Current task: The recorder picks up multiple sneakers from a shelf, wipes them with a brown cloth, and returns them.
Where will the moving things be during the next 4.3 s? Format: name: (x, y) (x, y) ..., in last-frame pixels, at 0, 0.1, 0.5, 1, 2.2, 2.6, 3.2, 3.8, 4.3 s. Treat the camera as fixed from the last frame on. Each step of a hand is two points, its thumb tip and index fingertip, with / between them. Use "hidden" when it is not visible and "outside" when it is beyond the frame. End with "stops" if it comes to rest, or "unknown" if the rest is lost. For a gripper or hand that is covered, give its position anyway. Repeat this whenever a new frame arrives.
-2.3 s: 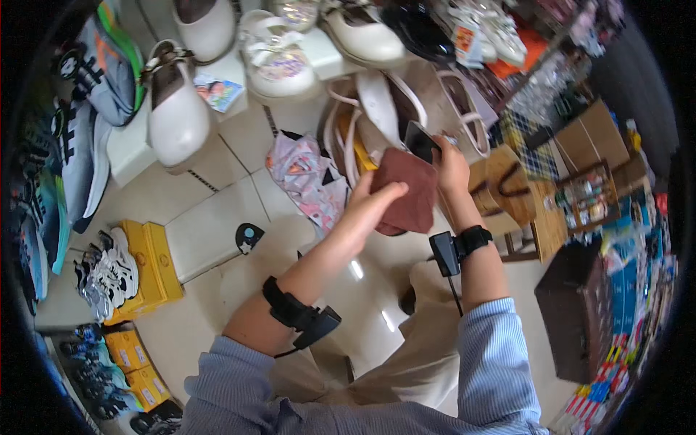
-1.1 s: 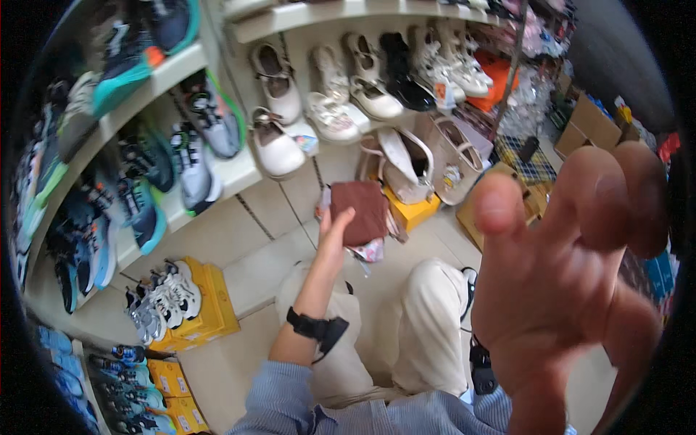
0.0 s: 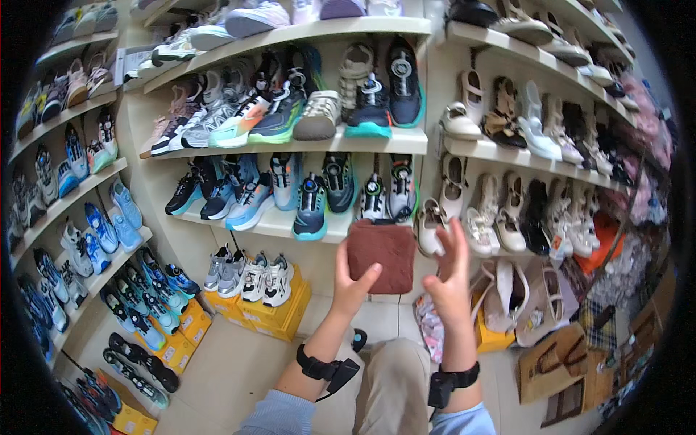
brown cloth: (381, 257) (386, 253) (412, 264) (401, 276) (432, 274) (379, 295) (339, 315) (356, 306) (392, 286)
gray sneaker with green and orange trim: (374, 200) (374, 200) (374, 200) (364, 215) (370, 296) (342, 285) (336, 286) (353, 282) (351, 296)
left hand: (377, 265)/(352, 234) (380, 262)/(355, 231) (362, 246)/(352, 243) (353, 231)/(359, 236) (332, 322)/(336, 305) (316, 294)/(345, 291) (323, 303)/(323, 295) (347, 320)/(337, 298) (345, 327)/(342, 304)
right hand: (419, 281)/(458, 222) (390, 269)/(414, 231) (411, 267)/(419, 251) (399, 276)/(407, 262) (419, 280)/(436, 275) (369, 296)/(392, 288) (341, 329)/(348, 307) (354, 318)/(365, 297) (386, 292)/(401, 279)

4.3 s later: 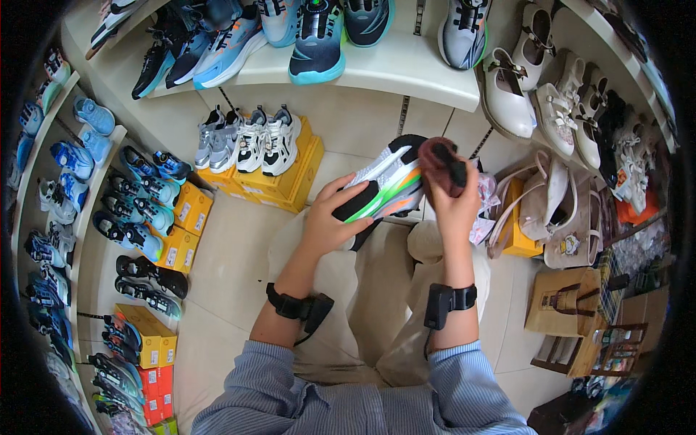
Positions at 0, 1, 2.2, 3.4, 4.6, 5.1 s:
brown cloth: (442, 167) (466, 178) (429, 184) (409, 203) (399, 208) (378, 223)
gray sneaker with green and orange trim: (383, 183) (397, 182) (379, 170) (356, 162) (344, 161) (360, 162)
left hand: (368, 222)/(365, 186) (333, 192)/(357, 189) (341, 186)/(358, 182) (334, 183)/(339, 173) (310, 173)/(340, 160) (332, 177)/(333, 168)
right hand: (432, 176)/(456, 159) (458, 168)/(457, 157) (426, 178)/(439, 166) (403, 207)/(417, 178) (391, 209)/(403, 184) (375, 222)/(383, 194)

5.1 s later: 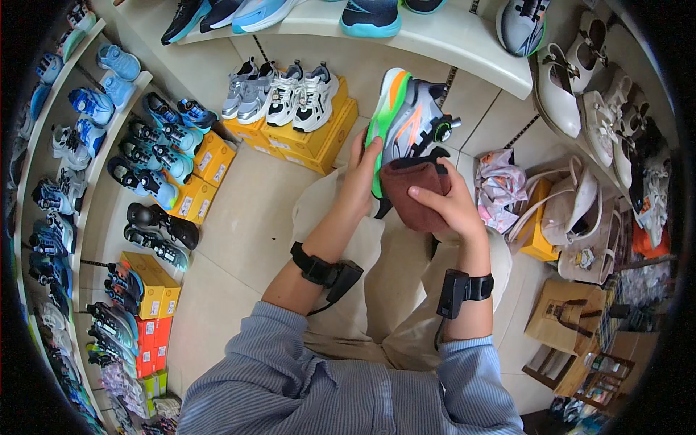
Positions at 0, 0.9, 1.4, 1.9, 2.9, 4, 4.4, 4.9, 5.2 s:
brown cloth: (415, 192) (439, 172) (446, 182) (510, 164) (460, 200) (435, 191) (492, 163) (462, 171) (394, 200)
gray sneaker with green and orange trim: (407, 125) (411, 128) (436, 133) (433, 166) (439, 137) (396, 132) (419, 144) (413, 135) (409, 131)
left hand: (373, 138)/(372, 129) (392, 150)/(384, 129) (411, 175)/(406, 145) (403, 195)/(409, 162) (366, 146)/(393, 143) (354, 137)/(387, 128) (372, 138)/(412, 145) (371, 136)/(408, 134) (362, 137)/(398, 148)
right hand: (414, 191)/(424, 164) (437, 163)/(455, 150) (447, 176)/(456, 152) (503, 158)/(526, 155) (481, 168)/(474, 150) (427, 196)/(442, 164) (491, 157)/(510, 152) (451, 173)/(475, 150) (401, 221)/(406, 183)

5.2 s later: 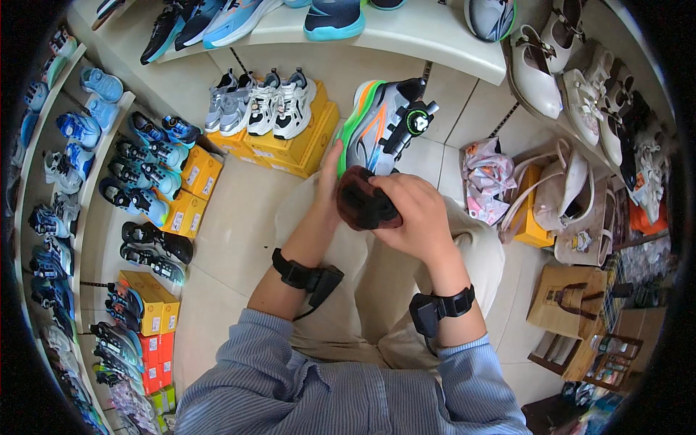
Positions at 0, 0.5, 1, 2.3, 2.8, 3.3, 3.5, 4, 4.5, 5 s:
brown cloth: (368, 199) (388, 182) (415, 167) (427, 167) (496, 157) (490, 152) (441, 164) (400, 182) (376, 197) (440, 171)
gray sneaker with green and orange trim: (383, 128) (390, 127) (383, 136) (381, 138) (411, 155) (408, 154) (390, 135) (375, 125) (386, 124) (405, 138)
left hand: (335, 139)/(374, 147) (343, 143)/(360, 142) (350, 142)/(361, 136) (336, 140)/(363, 137) (355, 142)/(395, 141) (352, 144)/(397, 149) (346, 137)/(389, 140) (327, 137)/(361, 130) (348, 143)/(352, 131) (382, 173)/(376, 140)
right hand: (378, 220)/(378, 182) (388, 201)/(399, 163) (407, 173)/(431, 147) (417, 166)/(441, 145) (504, 152)/(513, 146) (473, 156)/(504, 143) (421, 174)/(452, 147) (390, 203)/(407, 168) (373, 218)/(381, 182) (435, 159)/(456, 151)

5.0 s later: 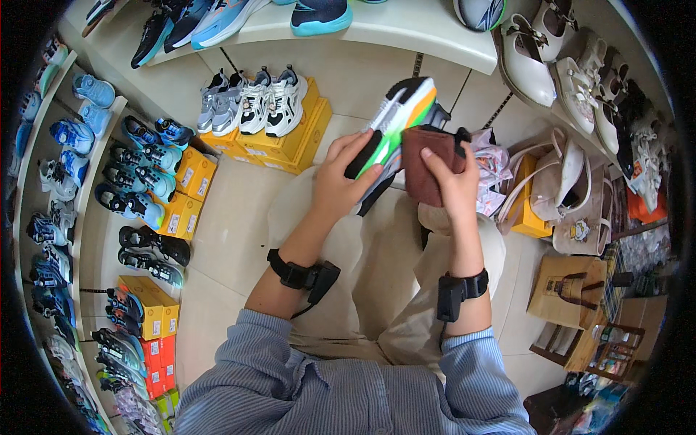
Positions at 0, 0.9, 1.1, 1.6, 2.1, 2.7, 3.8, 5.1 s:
brown cloth: (433, 163) (469, 147) (494, 151) (523, 161) (428, 193) (441, 159) (413, 181) (365, 189)
gray sneaker with green and orange trim: (396, 130) (400, 154) (407, 167) (436, 179) (418, 139) (394, 133) (373, 125) (363, 125)
left hand: (374, 167)/(367, 134) (380, 187)/(376, 154) (371, 194)/(374, 161) (363, 185)/(379, 158) (356, 150)/(374, 138) (339, 143)/(365, 140) (341, 139)/(362, 133) (334, 139)/(365, 144)
right hand: (427, 151)/(449, 142) (460, 149)/(483, 129) (485, 151)/(509, 135) (509, 159)/(506, 145) (441, 151)/(430, 149) (442, 136)/(442, 126) (407, 180)/(421, 154) (373, 210)/(375, 173)

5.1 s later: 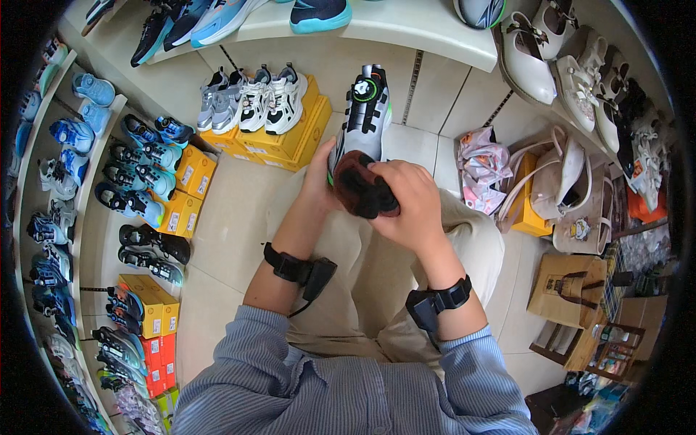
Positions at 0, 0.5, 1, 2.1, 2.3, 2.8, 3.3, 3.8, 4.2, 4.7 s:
brown cloth: (364, 186) (405, 154) (375, 176) (496, 154) (496, 142) (485, 139) (480, 144) (419, 159) (365, 184) (419, 145)
gray sneaker with green and orange trim: (362, 123) (379, 131) (374, 124) (388, 153) (389, 163) (389, 160) (392, 160) (376, 122) (360, 113) (394, 146)
left hand: (334, 136)/(364, 142) (360, 144)/(351, 141) (341, 137)/(345, 138) (342, 166)/(357, 154) (336, 162)/(350, 163) (344, 176)/(353, 157) (353, 157)/(370, 160) (337, 135)/(371, 133) (316, 129)/(357, 124) (385, 166)/(386, 140)
right hand: (373, 208)/(374, 171) (399, 168)/(418, 141) (378, 193)/(387, 157) (483, 154)/(516, 147) (483, 152)/(516, 138) (468, 150)/(506, 131) (465, 155)/(493, 136) (403, 168)/(430, 135) (372, 199)/(374, 159) (422, 172)/(435, 127)

